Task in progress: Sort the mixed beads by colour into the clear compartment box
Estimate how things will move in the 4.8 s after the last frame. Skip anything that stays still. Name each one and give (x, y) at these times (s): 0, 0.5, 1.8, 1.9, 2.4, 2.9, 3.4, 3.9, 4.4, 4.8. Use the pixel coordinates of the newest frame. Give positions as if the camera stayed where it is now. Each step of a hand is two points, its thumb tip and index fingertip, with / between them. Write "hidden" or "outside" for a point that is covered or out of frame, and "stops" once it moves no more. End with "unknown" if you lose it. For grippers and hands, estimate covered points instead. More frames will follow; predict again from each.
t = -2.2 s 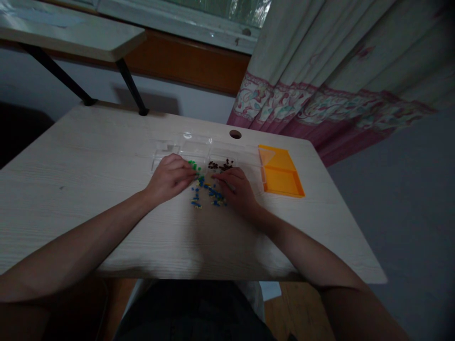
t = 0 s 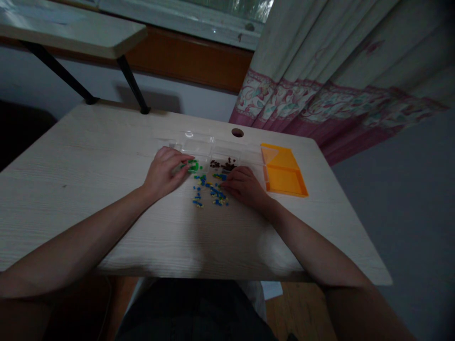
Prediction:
left hand: (190, 168)/(194, 160) (199, 184)/(206, 179) (198, 184)/(204, 179) (199, 184)/(205, 180) (197, 184)/(204, 179) (200, 187)/(206, 183) (204, 196)/(211, 194) (190, 168)/(195, 164) stops
right hand: (223, 188)/(218, 187) (222, 189)/(220, 188) (221, 189)/(218, 187) (220, 190)/(217, 185) (220, 188)/(218, 187) (220, 188)/(219, 187) (216, 198)/(210, 198) (225, 193)/(219, 191) (225, 199)/(218, 194) (223, 202)/(217, 197)

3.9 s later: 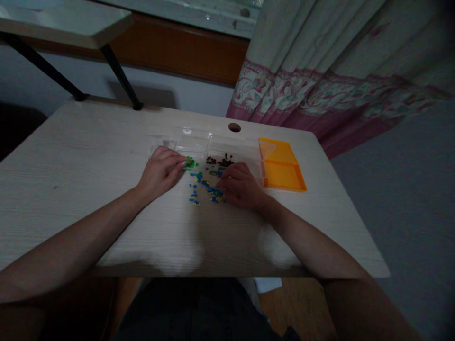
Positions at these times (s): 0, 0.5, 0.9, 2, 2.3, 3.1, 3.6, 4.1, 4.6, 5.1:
left hand: (186, 165)/(191, 161) (186, 165)/(188, 162) (186, 165)/(189, 162) (182, 161)/(184, 159) (181, 160)/(185, 157) (202, 195)/(209, 189) (201, 195)/(207, 190) (196, 181)/(198, 179) (190, 171)/(191, 169) (190, 171)/(192, 169)
right hand: (222, 190)/(216, 188) (222, 196)/(215, 191) (220, 199)/(213, 194) (213, 197)/(214, 195) (215, 195)/(213, 194) (213, 185)/(215, 188) (209, 191)/(209, 191) (230, 174)/(222, 169) (231, 187)/(220, 180) (231, 178)/(226, 174)

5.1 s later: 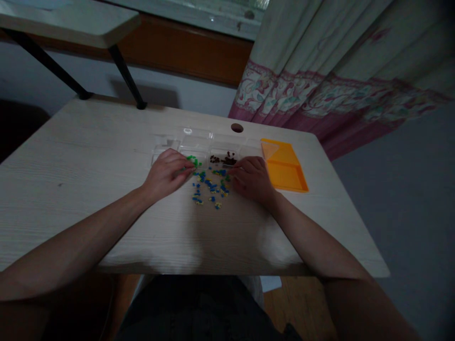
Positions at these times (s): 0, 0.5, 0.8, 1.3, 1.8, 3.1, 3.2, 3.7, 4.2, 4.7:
left hand: (193, 171)/(195, 168) (193, 171)/(195, 169) (193, 171)/(195, 170) (196, 175)/(198, 172) (199, 185)/(203, 184) (188, 163)/(190, 162) (186, 161)/(188, 160) (186, 160)/(189, 158) (185, 157)/(188, 154) (188, 160)/(190, 157)
right hand: (233, 178)/(229, 174) (228, 186)/(221, 182) (227, 183)/(216, 173) (222, 188)/(210, 176) (221, 191)/(209, 182) (230, 184)/(217, 175) (230, 185)/(217, 175) (228, 183)/(215, 176) stops

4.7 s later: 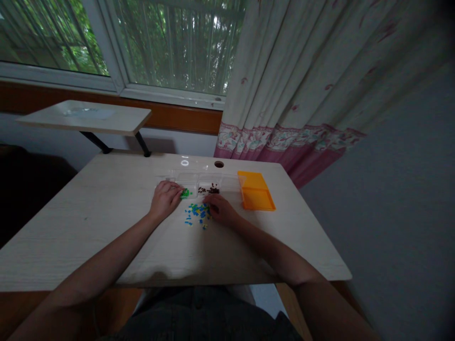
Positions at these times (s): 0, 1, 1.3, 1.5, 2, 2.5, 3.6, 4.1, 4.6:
left hand: (182, 193)/(184, 190) (183, 189)/(186, 188) (183, 189)/(185, 188) (185, 190)/(187, 189) (219, 217)/(215, 222) (228, 212)/(227, 224) (187, 212)/(186, 213) stops
right hand: (212, 208)/(202, 203) (199, 211)/(195, 210) (198, 212)/(194, 211) (199, 211)/(195, 211) (202, 207)/(199, 207) (205, 204)/(202, 202) (197, 194)/(196, 194) (198, 195)/(197, 195) (198, 208)/(195, 207)

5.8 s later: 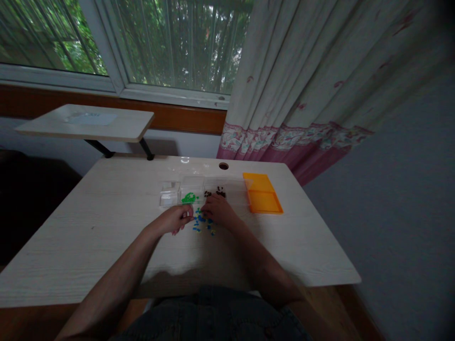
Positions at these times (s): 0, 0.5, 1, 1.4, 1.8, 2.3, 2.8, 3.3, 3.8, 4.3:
left hand: (195, 217)/(191, 219) (194, 217)/(190, 219) (194, 218)/(190, 219) (194, 218)/(191, 219) (193, 218)/(190, 219) (195, 210)/(189, 216) (193, 207)/(189, 213) (195, 222)/(194, 218) (192, 211)/(195, 211) (192, 209)/(194, 211)
right hand: (204, 213)/(202, 212) (203, 214)/(202, 213) (203, 213)/(202, 213) (203, 213)/(201, 212) (204, 214)/(202, 213) (204, 212)/(202, 212) (204, 212)/(202, 211) (203, 211)/(202, 212) (203, 199)/(203, 199) (207, 195)/(205, 193)

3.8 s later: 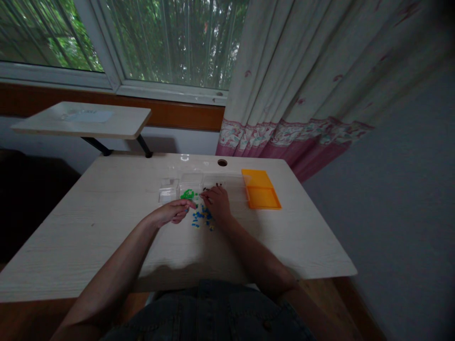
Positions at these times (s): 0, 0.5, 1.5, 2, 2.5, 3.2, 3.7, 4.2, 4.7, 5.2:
left hand: (191, 207)/(194, 208) (191, 206)/(193, 207) (191, 199)/(191, 198) (192, 198)/(191, 206) (193, 199)/(192, 209) (193, 200)/(189, 211) (192, 198)/(190, 208) (193, 199)/(190, 208) (197, 209)/(197, 208) (201, 218)/(200, 214)
right hand: (202, 196)/(202, 196) (206, 192)/(203, 190) (209, 191)/(206, 190) (195, 204)/(190, 199) (197, 203)/(193, 202) (230, 180)/(226, 179) (234, 184)/(236, 189) (241, 179)/(242, 187) (234, 180)/(235, 188) (229, 183)/(231, 191)

